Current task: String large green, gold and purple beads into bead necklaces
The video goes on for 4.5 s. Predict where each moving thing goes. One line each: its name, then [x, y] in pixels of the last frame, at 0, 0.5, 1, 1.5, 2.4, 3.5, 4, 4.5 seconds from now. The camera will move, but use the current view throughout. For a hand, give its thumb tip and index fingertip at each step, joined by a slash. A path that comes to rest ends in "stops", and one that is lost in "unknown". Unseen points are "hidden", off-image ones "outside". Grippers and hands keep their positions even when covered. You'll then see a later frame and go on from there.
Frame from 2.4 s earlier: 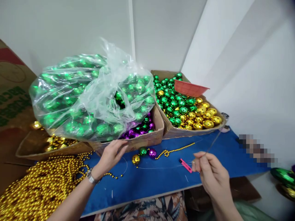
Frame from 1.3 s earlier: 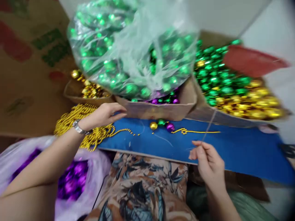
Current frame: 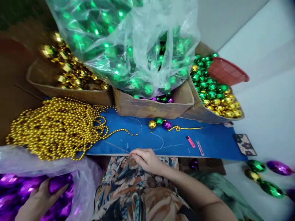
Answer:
large purple faceted bead: hidden [69, 167] [119, 152] [128, 151] [142, 153] [137, 139] [154, 150] [151, 153]
long threading needle with string: [118, 147] [131, 149] [144, 149] [150, 152] [160, 157] [153, 152] [155, 153] [155, 156]
right hand: [133, 156]/[129, 157] [146, 160]/[140, 160] [157, 163]/[150, 162] [162, 166]/[155, 165] [171, 169]/[163, 167] [168, 163]/[161, 161] [164, 159]/[158, 157] [162, 160]/[155, 160]

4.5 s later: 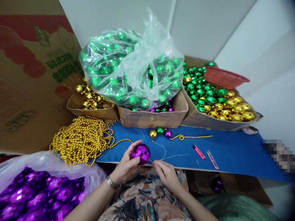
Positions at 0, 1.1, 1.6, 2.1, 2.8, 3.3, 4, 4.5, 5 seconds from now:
large purple faceted bead: [141, 154] [148, 153] [146, 152] [146, 150] [146, 148] [147, 150] [151, 151] [162, 143] [160, 149]
long threading needle with string: [150, 161] [153, 157] [151, 155] [152, 155] [151, 152] [152, 154] [146, 147] [151, 137] [177, 143]
left hand: [140, 158]/[141, 141] [126, 135]/[126, 132] [114, 126]/[116, 126] [114, 127]/[116, 126] [135, 137]/[135, 136] [136, 139]/[137, 138] [145, 144]/[144, 144] [147, 140]/[148, 136] [162, 153]/[164, 149]
right hand: [156, 165]/[151, 165] [157, 160]/[154, 165] [155, 159]/[152, 163] [155, 158]/[154, 163] [155, 156]/[153, 159] [157, 158]/[154, 161] [159, 155]/[157, 154] [157, 145]/[152, 146] [187, 140]/[178, 142]

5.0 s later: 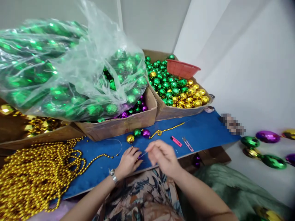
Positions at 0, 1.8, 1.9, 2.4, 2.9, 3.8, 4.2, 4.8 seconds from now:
large purple faceted bead: [137, 156] [127, 139] stops
large green faceted bead: hidden hidden hidden hidden [110, 100] [115, 144] [116, 146] [127, 145]
long threading needle with string: [144, 154] [162, 119] [157, 124] [147, 125] [138, 131] [136, 141] [138, 142] [137, 150]
left hand: [141, 160]/[143, 153] [124, 92]/[125, 94] [118, 83]/[119, 87] [122, 81]/[121, 78] [107, 95]/[106, 87] [109, 148]/[116, 134] [111, 150]/[120, 136] [124, 143]/[125, 136]
right hand: [152, 147]/[145, 151] [162, 127]/[156, 127] [160, 131]/[154, 131] [153, 137]/[148, 138] [148, 144]/[142, 142] [151, 144]/[146, 142] [154, 142]/[149, 141] [144, 153]/[140, 154]

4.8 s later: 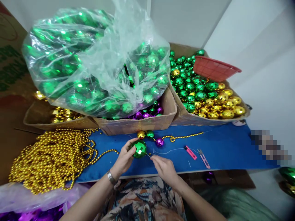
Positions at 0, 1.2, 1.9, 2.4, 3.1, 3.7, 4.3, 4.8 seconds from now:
large green faceted bead: [139, 149] [138, 152] [137, 154] [137, 154] [136, 154] [136, 154] [139, 157] [138, 159]
long threading needle with string: [147, 155] [147, 159] [147, 160] [146, 161] [145, 161] stops
left hand: [136, 147]/[138, 138] [139, 157]/[138, 141] [138, 160]/[138, 142] [136, 157]/[138, 143] [134, 158]/[137, 142] [137, 160]/[136, 143] [138, 164]/[140, 145] [103, 134]/[103, 135]
right hand: [155, 160]/[150, 160] [154, 164]/[149, 163] [153, 164]/[148, 164] [153, 165]/[148, 165] [152, 165]/[147, 167] [152, 166]/[147, 167] [151, 166]/[148, 170] [149, 166]/[146, 170]

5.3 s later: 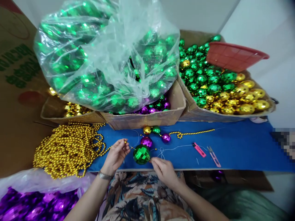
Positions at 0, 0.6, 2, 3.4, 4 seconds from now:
large green faceted bead: [142, 155] [145, 154] [155, 156] [161, 160] hidden
long threading needle with string: [148, 158] [152, 158] [151, 150] outside outside
partly strung necklace with gold chain: [166, 138] [166, 138] [166, 138] [166, 138] [159, 132]
small gold spacer bead: [125, 141] [133, 145] hidden hidden hidden
left hand: [125, 141]/[126, 140] [132, 145]/[134, 142] [145, 154]/[147, 153] [162, 167]/[168, 158] [149, 159]/[152, 148]
right hand: [153, 162]/[151, 164] [157, 162]/[154, 164] [159, 158]/[155, 151] outside outside

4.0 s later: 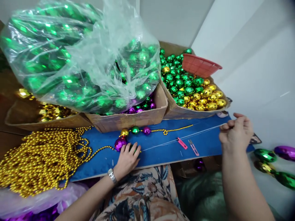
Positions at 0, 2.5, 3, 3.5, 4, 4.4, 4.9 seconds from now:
large gold faceted bead: hidden [33, 107] [87, 142] [103, 144] [111, 151] [118, 159] [128, 159]
long threading needle with string: [267, 104] [111, 150] [116, 151] [126, 155] [128, 156] [131, 161] [136, 162]
left hand: [138, 157]/[141, 147] [45, 107]/[34, 98] [68, 144]/[84, 131] [93, 142]/[111, 140] [103, 151]/[114, 145] [112, 167]/[116, 150] [109, 154]/[112, 141]
right hand: [244, 116]/[237, 116] [125, 154]/[119, 153] [131, 159]/[127, 157] [140, 164]/[135, 162] [137, 162]/[132, 160] [137, 164]/[132, 164] [139, 165]/[136, 168]

